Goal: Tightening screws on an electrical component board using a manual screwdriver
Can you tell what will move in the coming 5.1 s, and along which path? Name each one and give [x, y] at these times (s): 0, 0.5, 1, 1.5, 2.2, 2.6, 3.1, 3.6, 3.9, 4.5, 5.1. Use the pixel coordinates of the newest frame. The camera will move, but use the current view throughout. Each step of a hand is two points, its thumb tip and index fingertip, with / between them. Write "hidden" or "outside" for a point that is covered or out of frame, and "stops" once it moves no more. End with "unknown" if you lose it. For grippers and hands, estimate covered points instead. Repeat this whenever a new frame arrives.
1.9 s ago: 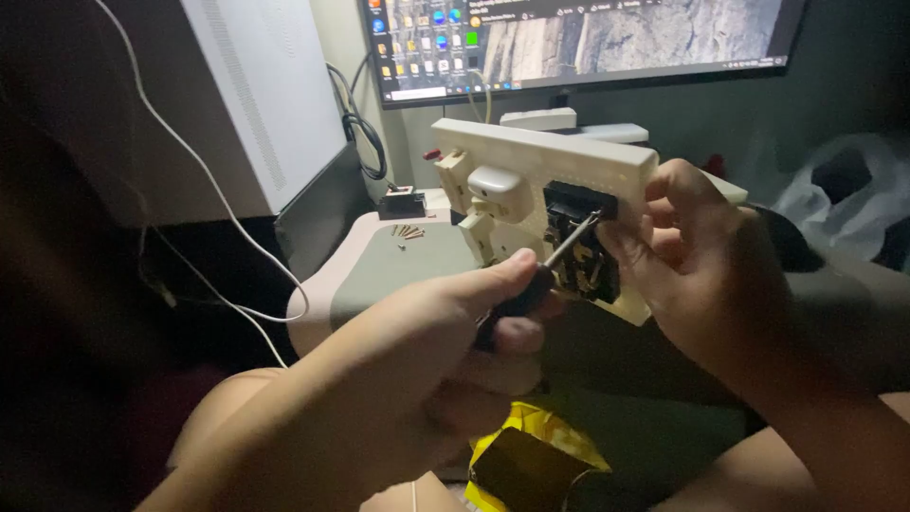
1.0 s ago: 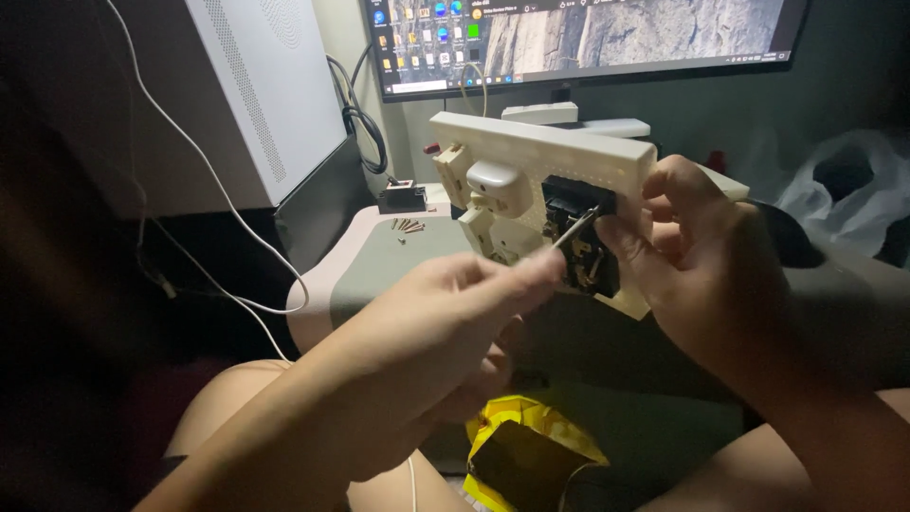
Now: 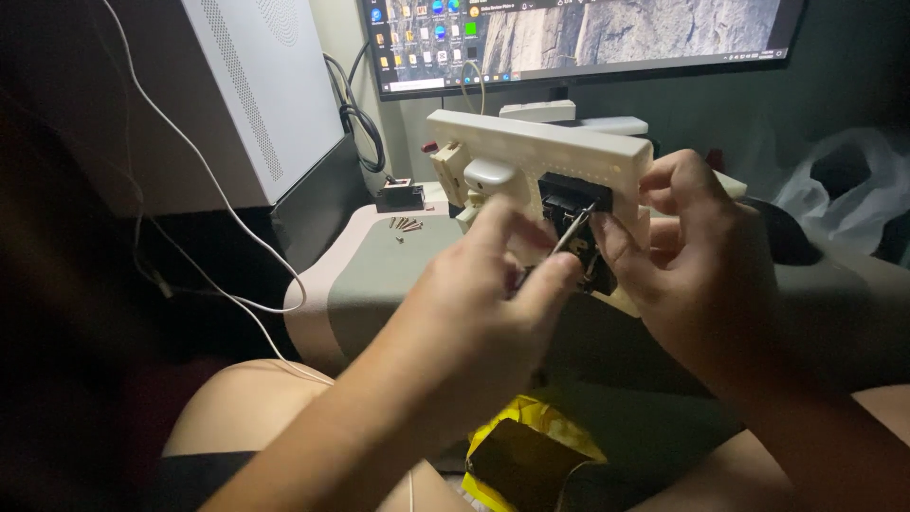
black-handled screwdriver: [547, 262] [465, 208] [463, 207] hidden hidden [403, 289] [529, 316] [555, 256] [572, 254] [531, 288] [550, 280]
white perforated switch board: [537, 203] [530, 162] [525, 157] [526, 145] [579, 202] [614, 202] [620, 221] [626, 221] [621, 215] [596, 211] [612, 212]
black socket block with brass contacts: [577, 228] [608, 234] [594, 196] [563, 241] [602, 212] [638, 205] [669, 215] [661, 215] [656, 215] [623, 212] [638, 216]
small metal screw: [593, 206] hidden hidden hidden hidden hidden [383, 246] stops
left hand: [572, 262]/[554, 261] [597, 230]/[590, 185] [571, 223]/[571, 196] [519, 225]/[547, 174] [384, 241]/[372, 241] [401, 242]/[415, 230] [544, 284]/[573, 298] [568, 266]/[571, 264] [556, 260]/[561, 264] [551, 294]/[551, 285] [555, 283]/[553, 292]
right hand: [599, 223]/[637, 197] [604, 211]/[637, 201] [573, 202]/[610, 195] [552, 210]/[581, 216] [624, 198]/[618, 184] [661, 197]/[665, 173] [702, 204]/[709, 210] [697, 209]/[703, 203] [686, 214]/[695, 173] [654, 222]/[663, 172] [636, 217]/[669, 182]

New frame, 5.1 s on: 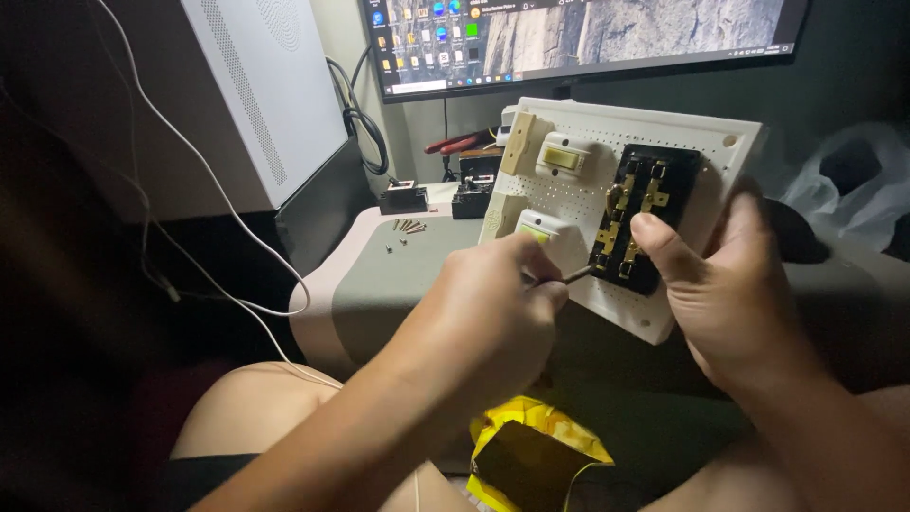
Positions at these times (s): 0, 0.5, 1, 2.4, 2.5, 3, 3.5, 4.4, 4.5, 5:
black-handled screwdriver: [555, 283] [558, 289] [535, 298] [526, 315] [529, 316] [548, 301] [553, 302] [550, 302] [526, 317] [568, 297]
white perforated switch board: [617, 213] [604, 213] stops
black socket block with brass contacts: [644, 218] [632, 224] stops
left hand: [560, 286]/[558, 295] [547, 305]/[534, 302] [538, 316]/[508, 311] [547, 330]/[541, 339] [552, 324]/[543, 362] [539, 295]/[566, 353] [549, 301]/[565, 358] [537, 287]/[517, 343] [517, 290]/[531, 344] [561, 298]/[584, 335]
right hand: [642, 218]/[675, 182] [625, 234]/[660, 175] [621, 235]/[647, 166] [625, 241]/[656, 183] [628, 241]/[656, 184] [622, 242]/[654, 180] [626, 241]/[655, 188] [629, 240]/[657, 177] [628, 242]/[656, 174] [631, 235]/[658, 183]

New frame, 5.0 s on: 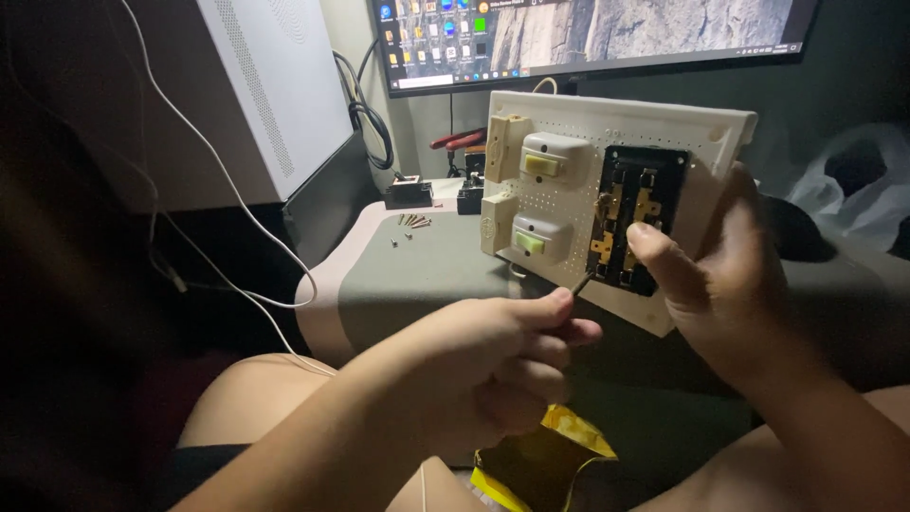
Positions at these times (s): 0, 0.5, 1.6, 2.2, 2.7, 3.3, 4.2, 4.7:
black-handled screwdriver: [576, 292] [544, 308] [536, 318] [566, 292] [538, 326] [573, 289] [538, 319] [553, 309]
left hand: [568, 293]/[591, 330] [538, 287]/[575, 312] [534, 305]/[537, 327] [566, 313]/[524, 334] [560, 292]/[551, 306] [573, 296]/[552, 356] [535, 292]/[568, 335] [550, 289]/[577, 316]
right hand: [640, 231]/[668, 179] [642, 232]/[668, 180] [641, 238]/[669, 183] [636, 239]/[666, 178] [637, 239]/[668, 182] [640, 238]/[668, 172] [637, 234]/[666, 202] [649, 232]/[677, 182]

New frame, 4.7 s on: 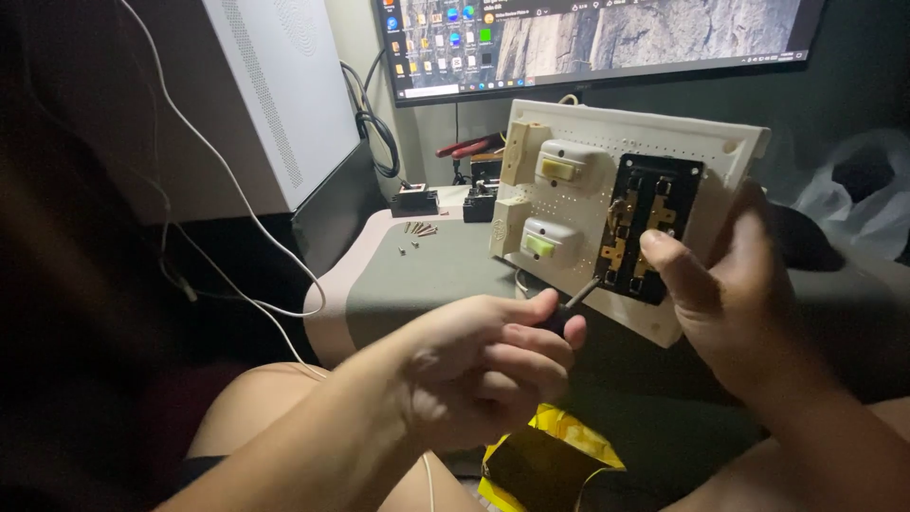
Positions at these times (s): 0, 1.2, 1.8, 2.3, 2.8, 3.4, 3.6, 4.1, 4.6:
black-handled screwdriver: [557, 316] [562, 249] [565, 204] [478, 67] [518, 225] [494, 269] [488, 280] [489, 246] [463, 251]
white perforated switch board: [620, 216] [646, 229] [634, 271] [614, 266] [588, 263] stops
black socket block with brass contacts: [648, 228] [658, 228] [628, 200] [629, 199] [631, 197] [633, 278] [620, 294] [627, 283] [584, 295]
left hand: [554, 296]/[581, 323] [638, 291]/[581, 270] [618, 225]/[579, 222] [568, 59]/[525, 22] [574, 208]/[571, 270] [517, 269]/[521, 261] [497, 290]/[500, 271] [524, 252]/[517, 252] [493, 258]/[482, 256]
right hand: [652, 239]/[679, 191] [666, 216]/[681, 202] [678, 271]/[661, 250] [659, 274]/[674, 365] [726, 228]/[719, 149] [601, 319]/[585, 260] [587, 316]/[571, 277] [607, 293]/[586, 265] [561, 312]/[542, 275]

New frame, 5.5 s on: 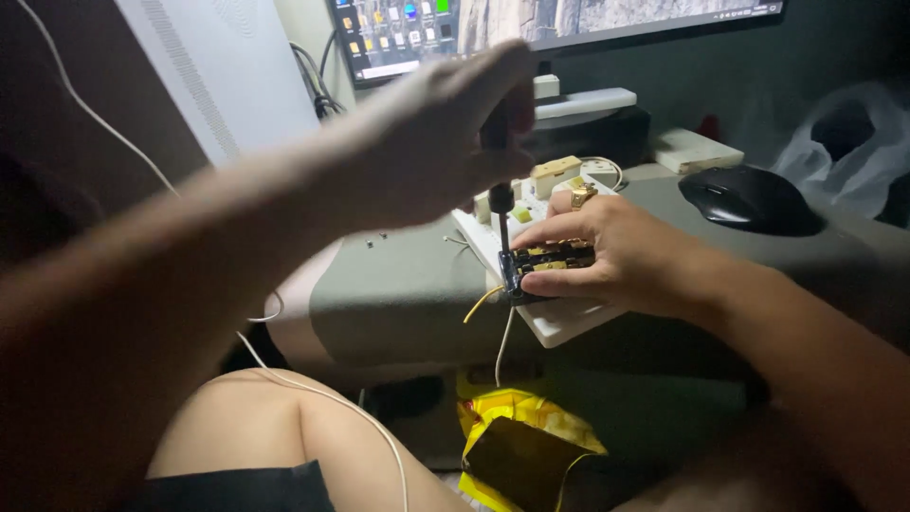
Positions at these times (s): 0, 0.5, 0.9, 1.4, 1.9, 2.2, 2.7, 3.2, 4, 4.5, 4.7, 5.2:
black-handled screwdriver: [499, 185] [487, 186] [493, 179] [499, 149] [508, 169] [497, 160] [490, 171] [498, 172] [511, 174] [433, 127] [461, 217] [475, 232]
black socket block with brass contacts: [557, 269] [555, 263] [555, 263] [554, 262] [555, 261] [552, 258] [550, 260] [568, 246] [556, 267] [557, 266] stops
left hand: [528, 167]/[515, 129] [508, 157]/[474, 83] [514, 157]/[483, 74] [522, 139]/[497, 76] [531, 121]/[514, 63] [522, 116]/[494, 70] [496, 62]/[500, 84] [466, 38]/[524, 81] [558, 99]/[517, 106] [448, 90]/[433, 61] [497, 235]/[498, 223] [497, 242]/[497, 250]
right hand: [528, 288]/[511, 256] [529, 283]/[509, 252] [530, 281]/[511, 252] [529, 275]/[509, 249] [530, 271]/[512, 248] [530, 270]/[511, 240] [530, 264]/[508, 246] [531, 261]/[518, 255] [534, 278]/[513, 253] [537, 282]/[518, 255] [537, 285]/[517, 254] [540, 294]/[516, 243]

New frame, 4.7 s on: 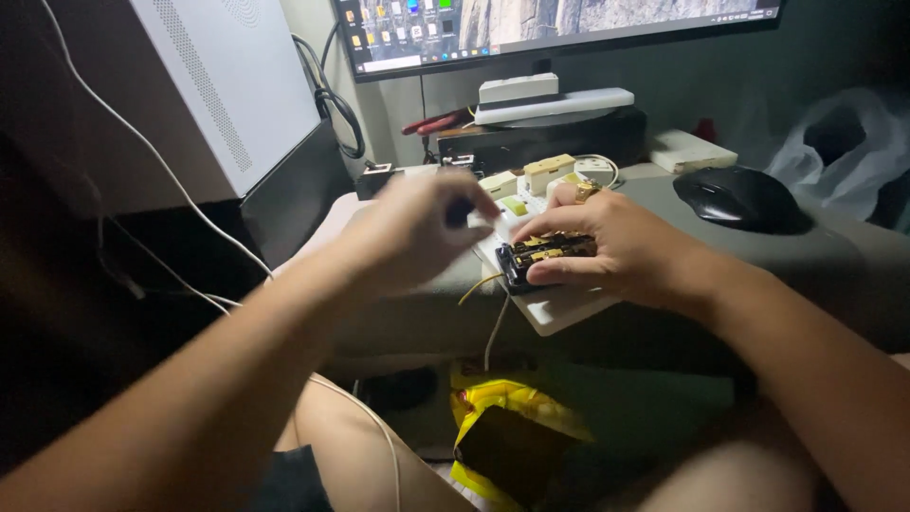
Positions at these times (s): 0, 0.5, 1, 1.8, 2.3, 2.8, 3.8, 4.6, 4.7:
black-handled screwdriver: [458, 212] [471, 227] [474, 187] [335, 207] [381, 313] [389, 310] [402, 300] [394, 255] [376, 253]
white perforated switch board: [560, 233] [560, 233] [560, 233] [560, 233] [560, 233] [560, 233] [558, 249] [555, 259] [556, 261]
black socket block with brass contacts: [552, 260] [549, 255] [543, 260] [575, 202] [655, 73] [567, 146] [543, 161] stops
left hand: [492, 231]/[494, 218] [493, 237]/[492, 245] [522, 200]/[506, 214] [353, 210]/[353, 226] [401, 218]/[413, 215] [414, 234]/[433, 228] [396, 218]/[408, 243] [398, 184]/[382, 189] [383, 205]/[391, 228]
right hand: [531, 280]/[512, 250] [534, 289]/[512, 239] [545, 291]/[512, 243] [559, 241]/[570, 177] [650, 71]/[649, 77] [575, 167]/[561, 137] [568, 212]/[563, 177] [498, 260]/[515, 208] [513, 265]/[508, 217]

